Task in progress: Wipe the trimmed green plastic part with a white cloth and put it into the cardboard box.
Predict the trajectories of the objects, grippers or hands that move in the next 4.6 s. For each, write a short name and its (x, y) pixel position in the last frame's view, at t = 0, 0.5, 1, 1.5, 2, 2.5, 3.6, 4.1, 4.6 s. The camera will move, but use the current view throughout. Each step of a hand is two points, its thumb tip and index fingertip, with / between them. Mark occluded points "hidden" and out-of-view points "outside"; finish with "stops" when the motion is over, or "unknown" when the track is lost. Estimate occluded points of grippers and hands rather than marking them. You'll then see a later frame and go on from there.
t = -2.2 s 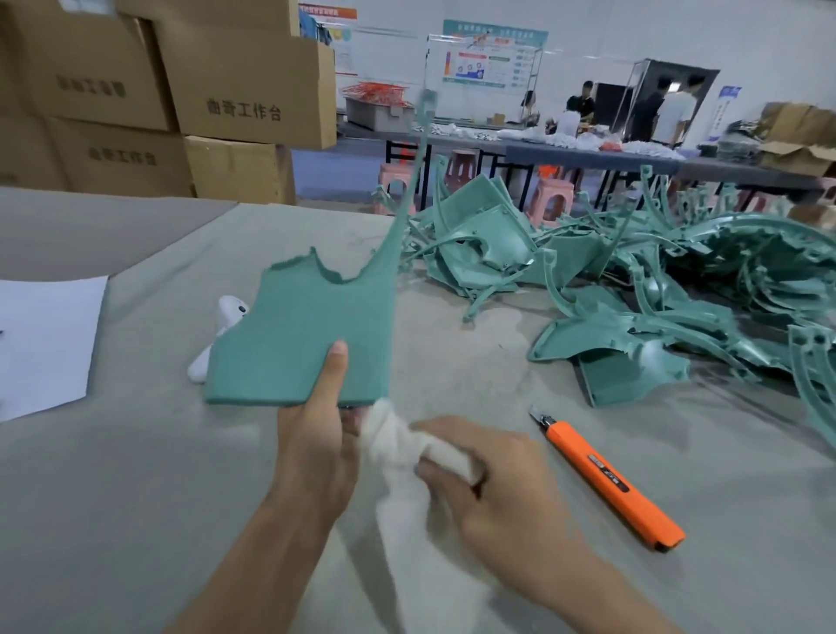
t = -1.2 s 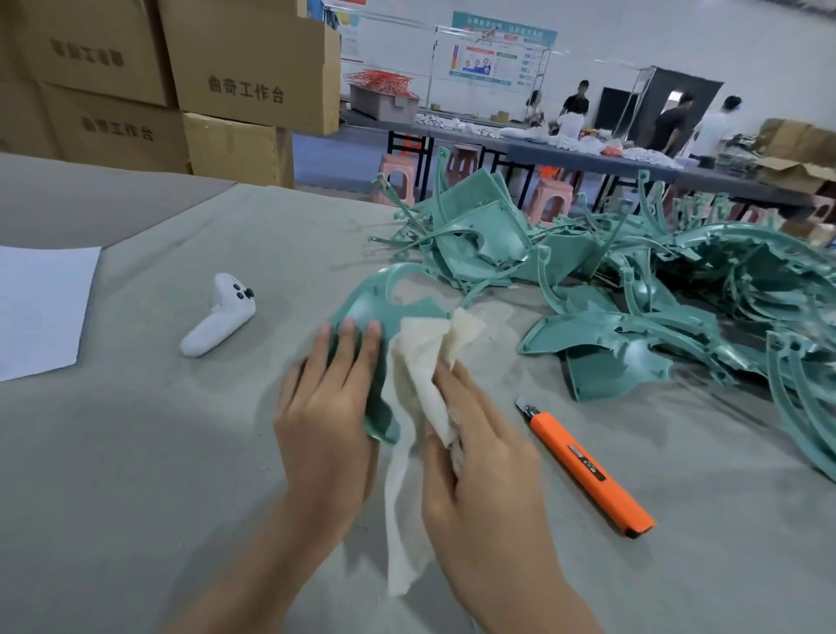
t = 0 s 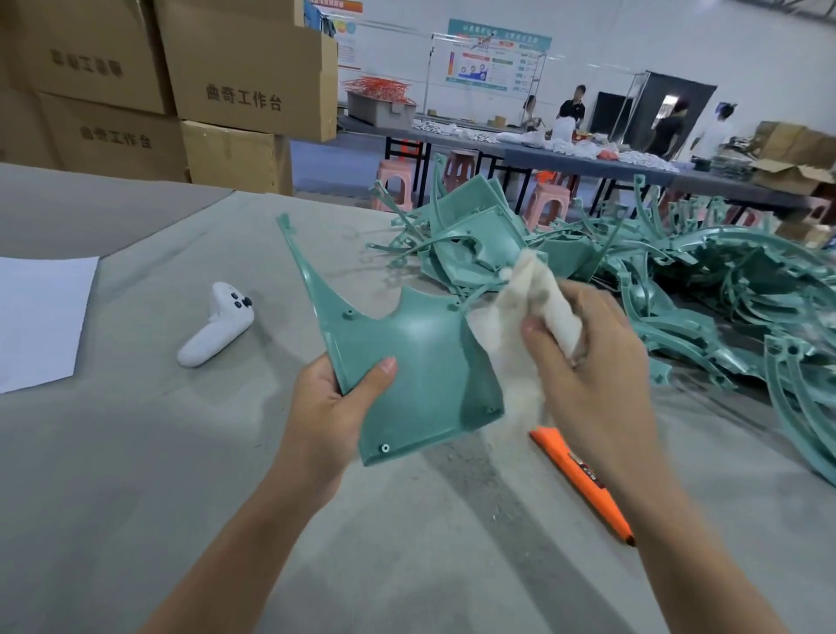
green plastic part: (418, 373) (417, 381) (416, 374) (508, 296) (484, 391) (432, 317) (421, 353) (472, 355) (456, 371)
white cloth: (525, 320) (554, 258) (498, 346) (587, 335) (563, 331) (515, 339) (459, 270) (514, 264) (474, 293)
left hand: (395, 367)/(403, 351) (403, 372)/(406, 353) (388, 361)/(399, 338) (398, 373)/(386, 343) (390, 325)/(372, 282) (356, 323)/(376, 297) (435, 381)/(467, 433) (416, 381)/(445, 459) (415, 385)/(433, 459)
right hand: (526, 319)/(522, 300) (606, 263)/(577, 205) (464, 346)/(467, 368) (557, 305)/(546, 304) (520, 333)/(507, 339) (582, 381)/(504, 395) (488, 306)/(463, 243) (535, 276)/(522, 252) (466, 290)/(468, 278)

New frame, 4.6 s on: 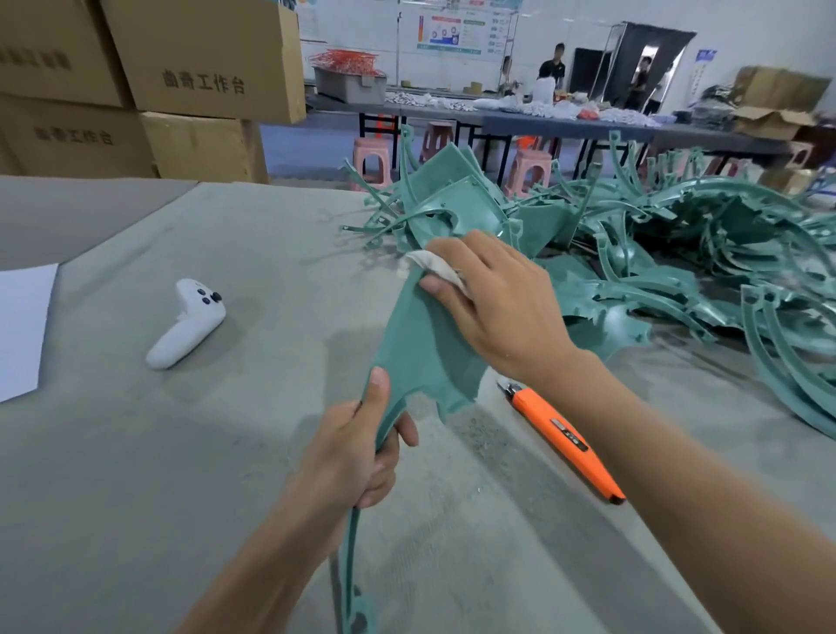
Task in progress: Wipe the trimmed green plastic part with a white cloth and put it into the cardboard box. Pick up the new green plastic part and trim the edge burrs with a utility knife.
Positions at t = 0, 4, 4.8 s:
white cloth: (438, 268) hidden (623, 395)
green plastic part: (604, 294) (604, 294) (533, 242)

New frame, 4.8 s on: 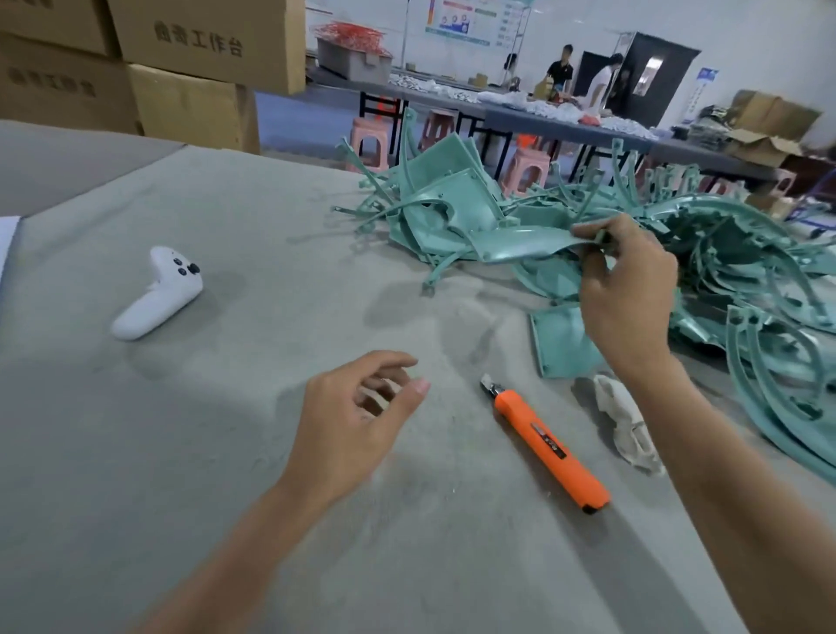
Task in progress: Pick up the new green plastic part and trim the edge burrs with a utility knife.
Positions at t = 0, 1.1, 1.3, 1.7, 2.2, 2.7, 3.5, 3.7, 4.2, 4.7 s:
orange utility knife: (547, 446) (557, 404) (565, 356) (442, 364) (422, 372) (445, 354) (437, 370) (444, 362) (456, 360) (456, 353)
green plastic part: (533, 243) (412, 308) (419, 319) (405, 286) (401, 295) (415, 301) (398, 307) (390, 327) (380, 331) (383, 334)
left hand: (426, 379)/(422, 361) (363, 360)/(382, 367) (370, 360)/(388, 375) (366, 338)/(375, 383) (368, 346)/(377, 381) (378, 347)/(391, 383) (369, 352)/(367, 363) (374, 358)/(379, 341) stops
right hand: (590, 254)/(574, 237) (531, 382)/(550, 399) (546, 341)/(549, 352) (435, 376)/(437, 347) (415, 385)/(419, 350) (431, 365)/(448, 336) (424, 384)/(428, 353) (434, 373)/(436, 357) (447, 373)/(443, 351) (448, 361)/(448, 351)

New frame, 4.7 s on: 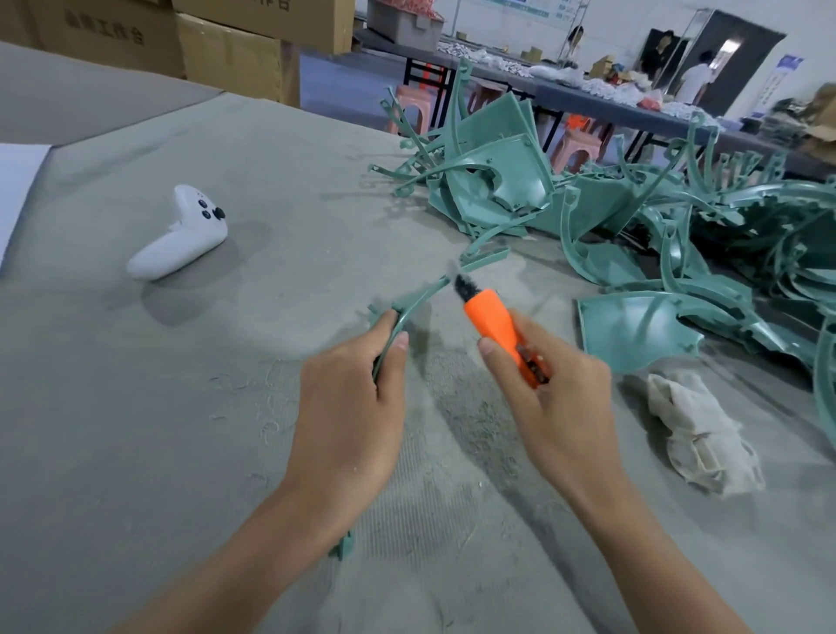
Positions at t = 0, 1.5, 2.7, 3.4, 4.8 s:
orange utility knife: (499, 331) (512, 328) (492, 341) (658, 327) (627, 331)
green plastic part: (415, 302) (418, 298) (421, 303) (460, 305) (479, 324)
left hand: (402, 329)/(415, 301) (404, 338)/(408, 303) (399, 336)/(407, 331) (429, 345)/(457, 324) (464, 380)/(460, 329)
right hand: (490, 339)/(489, 328) (500, 336)/(499, 334) (482, 345)/(481, 337) (584, 307)/(616, 261) (557, 342)/(576, 296)

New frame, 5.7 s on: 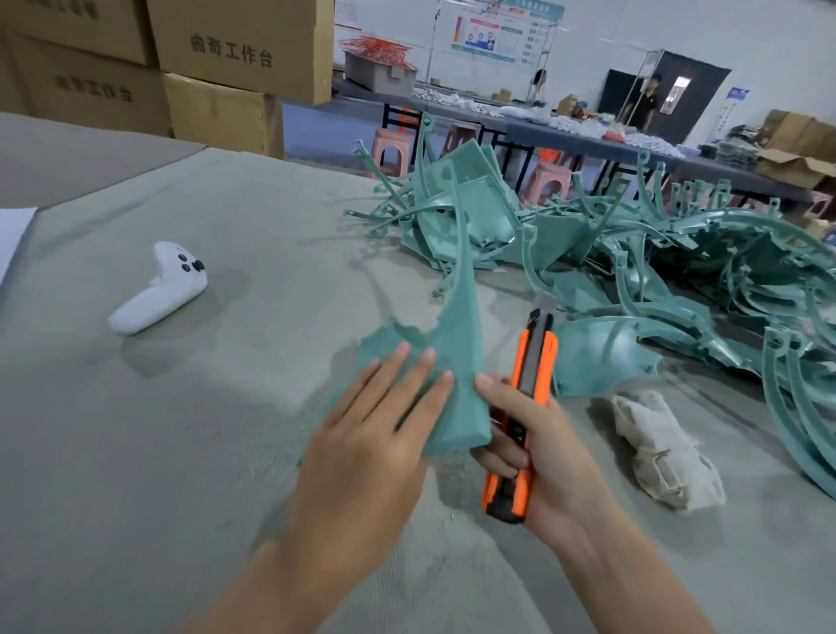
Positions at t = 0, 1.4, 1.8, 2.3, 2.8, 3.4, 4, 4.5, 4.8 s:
orange utility knife: (520, 418) (468, 401) (461, 409) (472, 404) (466, 410) (504, 390) (504, 383) (492, 393) (488, 388)
green plastic part: (431, 373) (398, 356) (395, 357) (403, 358) (397, 366) (425, 373) (425, 382) (412, 383) (410, 383)
left hand: (412, 429)/(440, 367) (373, 408)/(384, 358) (370, 413)/(381, 358) (377, 409)/(389, 361) (383, 410)/(394, 375) (402, 401)/(405, 407) (408, 398)/(404, 446) (399, 394)/(392, 425) (398, 395)/(393, 433)
right hand: (478, 383)/(491, 401) (453, 403)/(472, 444) (447, 411)/(470, 453) (455, 402)/(477, 449) (449, 412)/(477, 456) (488, 381)/(502, 428) (488, 376)/(503, 423) (474, 389)/(495, 436) (471, 382)/(491, 432)

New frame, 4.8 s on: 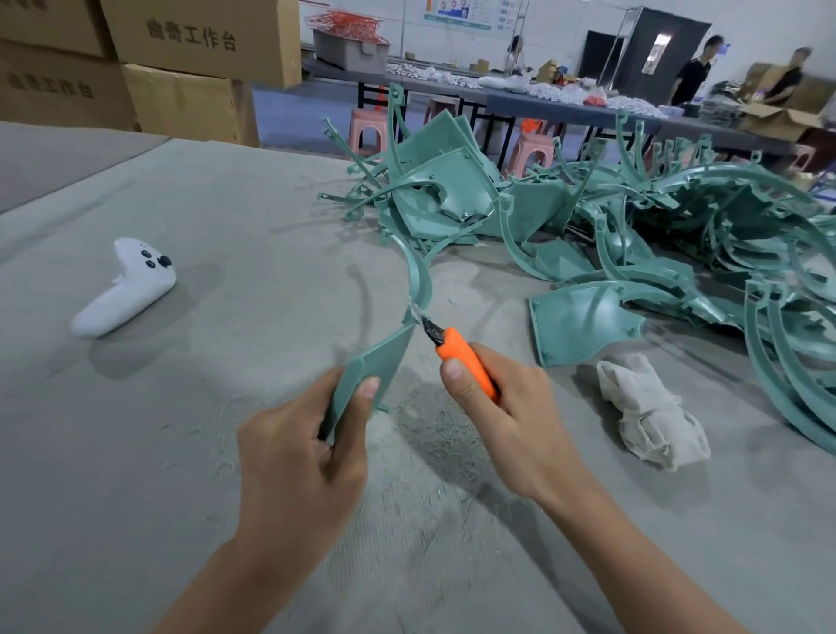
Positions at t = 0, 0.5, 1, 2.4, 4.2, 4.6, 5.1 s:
orange utility knife: (464, 362) (487, 351) (505, 347) (470, 367) (575, 348) (548, 354) (516, 375)
green plastic part: (379, 363) (394, 364) (396, 375) (373, 366) (416, 346) (410, 369) (414, 355)
left hand: (367, 376)/(365, 415) (376, 378)/(377, 417) (377, 388)/(368, 437) (354, 375)/(351, 407) (354, 382)/(391, 353) (373, 398)/(415, 375) (353, 391)/(377, 323)
right hand: (445, 358)/(471, 406) (471, 343)/(495, 393) (486, 338)/(517, 390) (451, 364)/(481, 410) (572, 285)/(513, 329) (487, 333)/(515, 359) (457, 366)/(479, 377)

